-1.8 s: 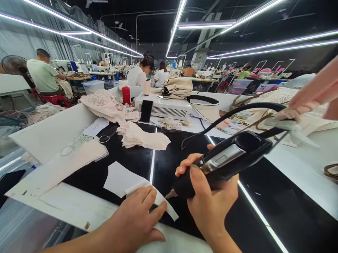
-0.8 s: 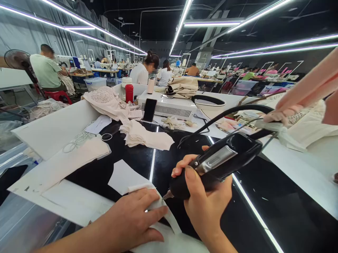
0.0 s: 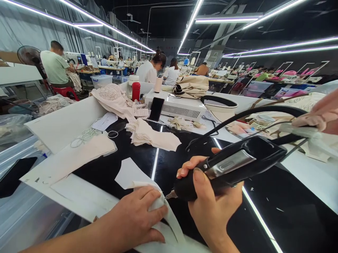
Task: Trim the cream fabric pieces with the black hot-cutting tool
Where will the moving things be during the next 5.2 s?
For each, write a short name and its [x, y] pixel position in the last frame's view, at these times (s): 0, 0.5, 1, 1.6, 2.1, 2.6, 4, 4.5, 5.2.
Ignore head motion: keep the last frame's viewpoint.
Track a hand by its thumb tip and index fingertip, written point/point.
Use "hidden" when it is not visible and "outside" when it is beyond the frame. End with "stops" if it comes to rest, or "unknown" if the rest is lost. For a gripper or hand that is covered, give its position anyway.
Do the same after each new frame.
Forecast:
black hot-cutting tool: [228, 167] [223, 162] [259, 164] [280, 199] [274, 201] [275, 201] [252, 180] [246, 174] [263, 189]
cream fabric piece: [142, 182] [142, 184] [153, 189] [149, 187] [153, 190] [151, 195] [142, 195] [141, 194] [154, 226]
left hand: [164, 248]/[166, 209] [168, 248]/[168, 211] [141, 192]/[151, 197] [150, 199]/[154, 203] [157, 205]/[154, 217] [173, 227]/[177, 221] [170, 226]/[176, 217] [171, 231]/[175, 217] [164, 209]/[164, 209]
right hand: [191, 163]/[212, 152] [190, 159]/[205, 151] [211, 161]/[232, 152] [231, 192]/[244, 178] [221, 192]/[238, 187] [217, 191]/[239, 186] [210, 174]/[228, 160] [204, 169]/[223, 156] [213, 187]/[233, 168]

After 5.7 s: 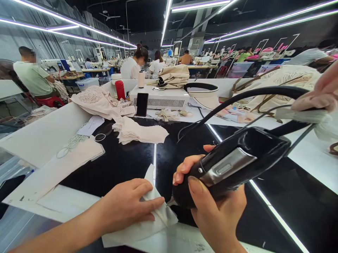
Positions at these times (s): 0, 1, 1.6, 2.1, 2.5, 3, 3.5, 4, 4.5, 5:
black hot-cutting tool: [230, 167] [222, 156] [211, 153] [208, 154] [203, 155] [198, 155] [196, 152] [190, 147] [187, 142] [191, 146]
cream fabric piece: [148, 222] [156, 215] [157, 216] [146, 211] [147, 210] [149, 212] [151, 212] [151, 213] stops
left hand: [154, 214]/[160, 200] [161, 219]/[165, 203] [162, 223]/[165, 201] [150, 186]/[157, 185] [146, 189]/[152, 192] [145, 203]/[152, 195] [146, 208]/[154, 195] [149, 209]/[155, 197] stops
right hand: [186, 171]/[203, 154] [181, 160]/[198, 143] [174, 156]/[191, 142] [172, 158]/[185, 153] [168, 158]/[184, 153] [165, 160]/[181, 155] [165, 155]/[179, 152] [160, 150]/[172, 146] [157, 146]/[170, 142] [160, 148]/[174, 143]

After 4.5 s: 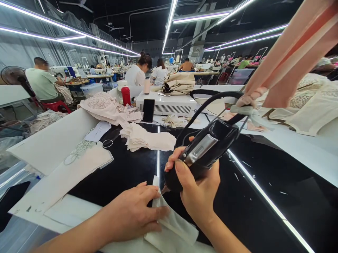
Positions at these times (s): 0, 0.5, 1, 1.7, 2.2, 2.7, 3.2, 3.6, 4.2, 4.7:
black hot-cutting tool: [202, 152] [207, 157] [218, 150] [238, 139] stops
cream fabric piece: [166, 229] [166, 230] [167, 230] [177, 228] [144, 210] [150, 137] stops
left hand: [163, 226]/[168, 210] [162, 226]/[167, 210] [156, 208]/[165, 202] [170, 197]/[169, 203] [134, 185]/[134, 183] [133, 127]/[132, 128] [132, 138]/[137, 139] [132, 126]/[138, 128] [145, 141]/[145, 131] [129, 133]/[129, 126]
right hand: [172, 156]/[187, 152] [176, 159]/[191, 154] [186, 156]/[202, 152] [204, 188]/[201, 171] unknown

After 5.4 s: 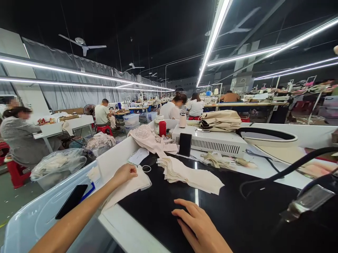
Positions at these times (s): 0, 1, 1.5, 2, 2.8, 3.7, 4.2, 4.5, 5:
black hot-cutting tool: [312, 211] [312, 211] [312, 211] [312, 211] [333, 215] [278, 194] [283, 195] stops
cream fabric piece: [129, 184] [165, 229] [168, 242] [205, 250] outside outside outside stops
left hand: [139, 174]/[138, 169] [175, 207]/[168, 203] [180, 212]/[172, 215] [202, 221]/[205, 222] outside outside outside outside outside
right hand: [181, 216]/[172, 215] [166, 231]/[158, 230] unknown

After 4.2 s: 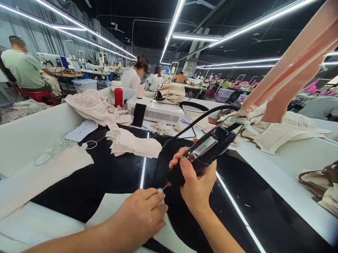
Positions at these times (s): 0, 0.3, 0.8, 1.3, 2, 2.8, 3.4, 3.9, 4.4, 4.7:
black hot-cutting tool: [204, 153] [205, 152] [207, 152] [211, 153] [210, 153] hidden hidden hidden hidden hidden
cream fabric piece: [136, 219] [136, 219] [135, 220] [135, 220] [135, 220] [134, 220] [117, 197] [117, 193] stops
left hand: [169, 217]/[167, 207] [168, 216]/[166, 207] [168, 218]/[166, 208] [168, 217]/[166, 207] [168, 218]/[166, 207] [166, 215]/[165, 206] [164, 212]/[166, 209] [165, 224]/[169, 212] [158, 216]/[166, 209] [161, 216]/[165, 210]
right hand: [178, 154]/[189, 150] [178, 155]/[189, 150] [178, 155]/[189, 150] [179, 154]/[190, 151] [177, 155]/[186, 154] [182, 155]/[191, 151] [205, 173]/[217, 162] [197, 173]/[207, 173] [195, 173]/[207, 169] [196, 172]/[209, 166]

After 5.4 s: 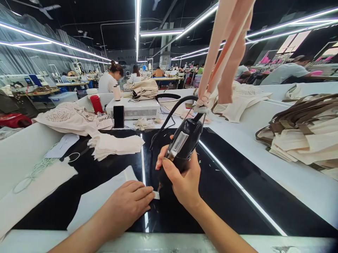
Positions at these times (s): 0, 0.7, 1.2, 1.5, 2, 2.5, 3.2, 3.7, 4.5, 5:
black hot-cutting tool: [181, 149] [181, 151] [181, 155] [184, 155] [188, 155] [188, 155] [177, 147] [175, 147] [187, 148] [179, 154]
left hand: [150, 203]/[155, 195] [150, 203]/[156, 196] [150, 203]/[155, 196] [144, 201]/[148, 199] [144, 198]/[147, 199] [145, 193]/[147, 198] [145, 195]/[150, 198] [145, 195]/[150, 198] [144, 194]/[150, 198] [146, 196]/[151, 198]
right hand: [160, 155]/[168, 151] [161, 157]/[168, 154] [160, 160]/[168, 158] [162, 162]/[170, 158] [166, 161]/[175, 155] [166, 161]/[173, 155] [157, 153]/[165, 149] [155, 154]/[163, 150] [164, 155]/[172, 145] [158, 160]/[167, 156]

